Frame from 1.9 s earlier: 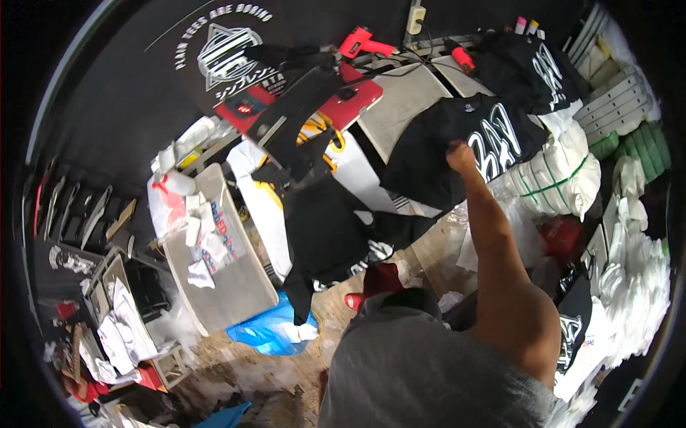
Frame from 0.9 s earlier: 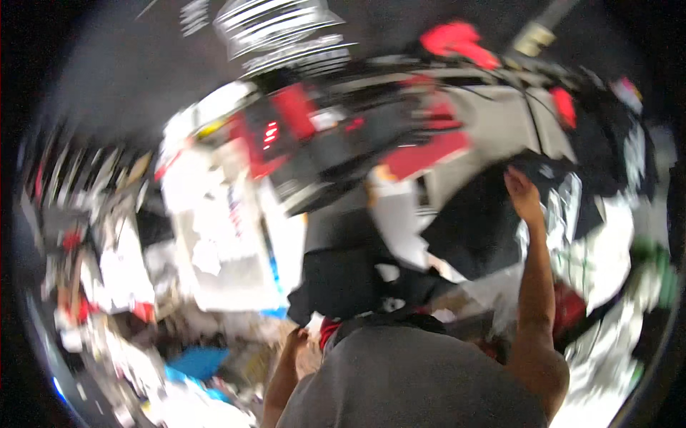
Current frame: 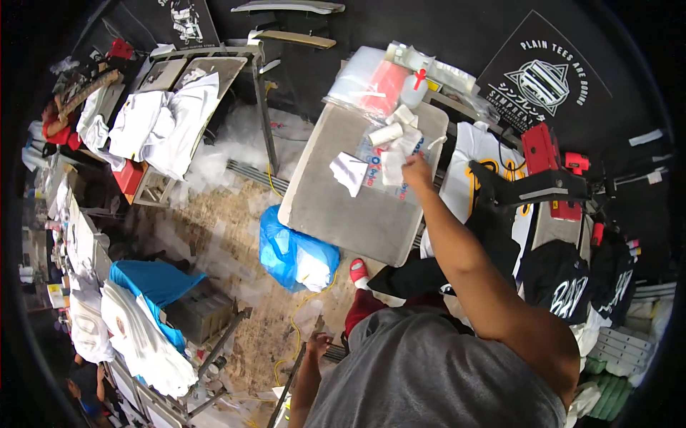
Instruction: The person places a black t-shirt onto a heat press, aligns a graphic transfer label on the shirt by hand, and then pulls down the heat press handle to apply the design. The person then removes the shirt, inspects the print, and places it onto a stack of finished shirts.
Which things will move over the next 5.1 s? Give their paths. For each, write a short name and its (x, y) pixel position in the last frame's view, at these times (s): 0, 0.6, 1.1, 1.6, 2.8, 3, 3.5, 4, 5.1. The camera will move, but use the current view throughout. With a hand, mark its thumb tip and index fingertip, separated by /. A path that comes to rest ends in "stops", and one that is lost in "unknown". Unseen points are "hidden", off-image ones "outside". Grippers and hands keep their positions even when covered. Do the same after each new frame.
translucent transfer label sheet: (393, 168) (560, 198) (625, 340) (493, 289) (495, 249) (495, 249) (494, 249) (492, 248) (488, 247)
left hand: (327, 336)/(327, 332) (390, 208)/(394, 204) (516, 262)/(523, 254) (486, 291)/(488, 276) (482, 251)/(490, 240) stops
right hand: (402, 164)/(415, 156) (544, 204)/(549, 196) (616, 315)/(618, 324) (482, 291)/(485, 288) (494, 256)/(502, 244) stops

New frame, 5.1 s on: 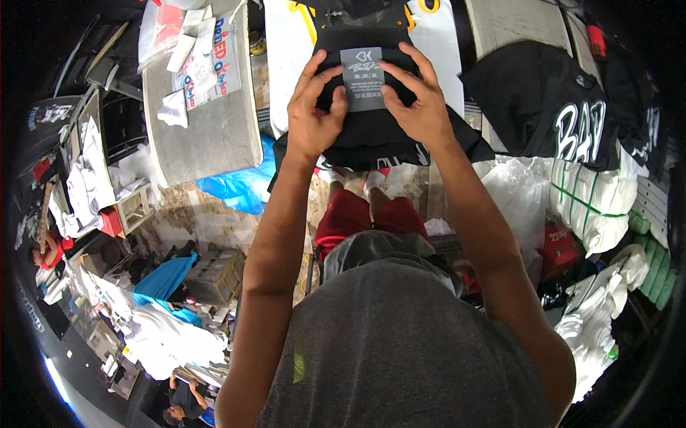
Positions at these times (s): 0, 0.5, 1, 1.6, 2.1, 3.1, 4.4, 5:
red and black swing-arm heat press: hidden hidden outside outside (311, 17) (337, 48) (338, 53) hidden
left hand: (340, 87)/(341, 67) (342, 86)/(344, 67) (342, 83)/(346, 67) (326, 82)/(330, 60) (248, 115)/(252, 105) (310, 287)/(309, 282) (425, 343)/(430, 339) (419, 334)/(427, 328)

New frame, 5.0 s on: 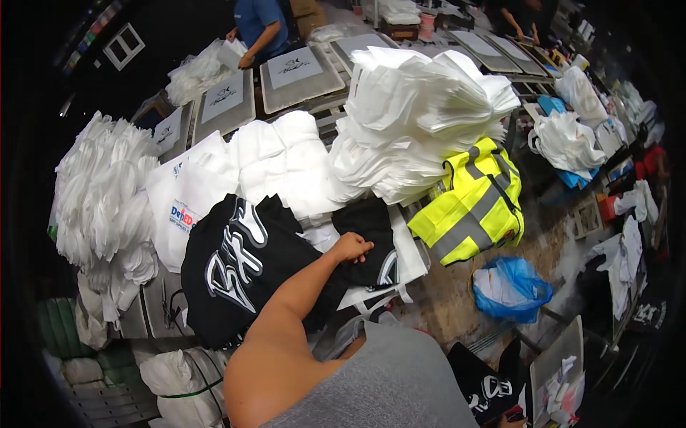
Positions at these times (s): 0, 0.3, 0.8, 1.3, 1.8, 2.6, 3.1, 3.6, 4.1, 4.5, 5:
left hand: (373, 243)/(365, 252) (375, 241)/(366, 251) (376, 240)/(367, 251) (373, 239)/(364, 250) (376, 240)/(368, 251) (375, 240)/(367, 251) (339, 214)/(334, 212) (188, 157)/(169, 150) (195, 165)/(184, 160) (242, 203)/(240, 204) (245, 206)/(243, 205)

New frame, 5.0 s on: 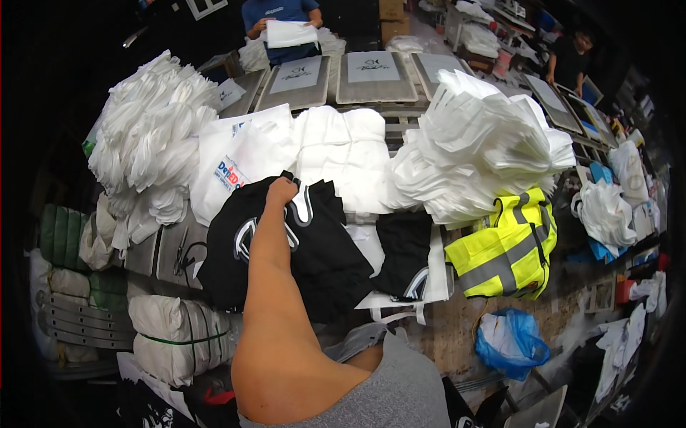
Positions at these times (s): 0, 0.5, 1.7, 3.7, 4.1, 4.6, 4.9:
black t-shirt with white print: (472, 412) (472, 412) (472, 412) (472, 412) (472, 412) outside outside
left hand: (293, 183)/(290, 181) (329, 152)/(331, 149) (430, 306)/(430, 305) (478, 364)/(476, 362) (480, 368)/(479, 365) (497, 354)/(495, 353) (497, 336)/(495, 334)

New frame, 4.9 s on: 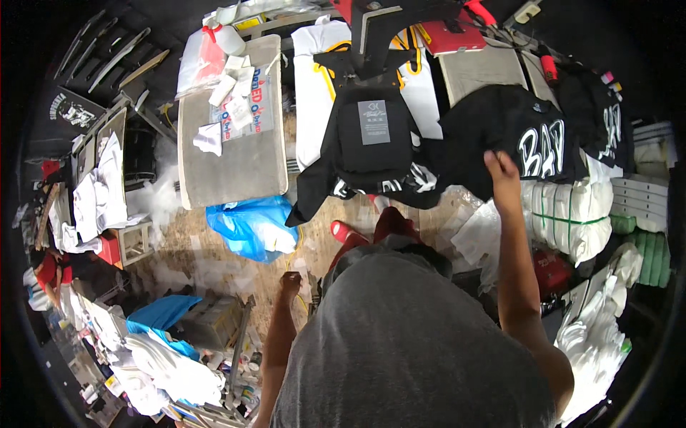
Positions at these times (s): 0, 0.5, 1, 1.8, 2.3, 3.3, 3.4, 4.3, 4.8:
translucent transfer label sheet: (374, 122) (374, 122) (374, 122) (374, 122) (374, 122) (382, 187) hidden hidden hidden
red and black swing-arm heat press: (413, 19) (413, 19) (413, 19) (413, 19) (413, 19) (413, 19) (413, 19) (418, 19) (412, 83)
black t-shirt with white print: (373, 155) (366, 154) (362, 156) (365, 158) (364, 159) (375, 150) (375, 150) (375, 152) (353, 165)
left hand: (304, 267)/(305, 266) (304, 275)/(307, 275) (300, 272)/(303, 275) (307, 266)/(310, 267) (307, 272)/(312, 272) (301, 254)/(303, 253) (302, 241)/(303, 239) (316, 189)/(315, 183) (306, 238)/(307, 233)
right hand: (493, 157)/(490, 165) (377, 134)/(376, 112) (374, 151)/(379, 122) (364, 136)/(371, 111) (384, 174)/(387, 148) (393, 186)/(394, 177) (400, 192)/(400, 179) outside outside

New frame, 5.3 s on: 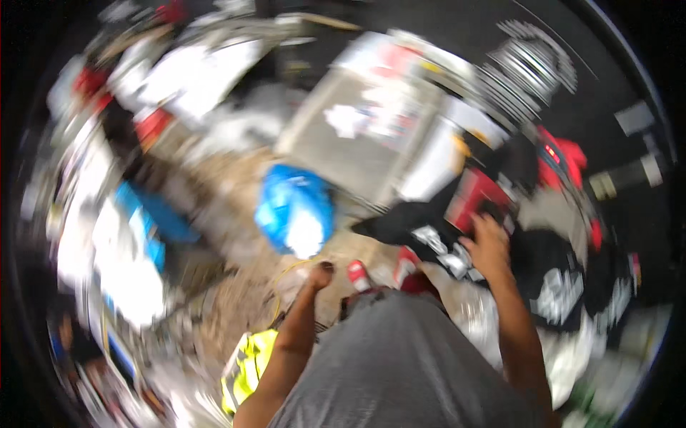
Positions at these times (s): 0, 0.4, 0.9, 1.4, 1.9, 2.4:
red and black swing-arm heat press: (502, 187) (486, 195) hidden hidden hidden hidden
left hand: (334, 268)/(333, 267) (330, 282)/(329, 281) (350, 314)/(349, 314) (335, 302)/(335, 301) (343, 311)/(344, 309) (335, 299)/(333, 299)
right hand: (467, 239)/(477, 213) (472, 236)/(485, 207) (489, 213)/(497, 192) (484, 212)/(495, 190) (491, 215)/(503, 194) (484, 218)/(496, 196)

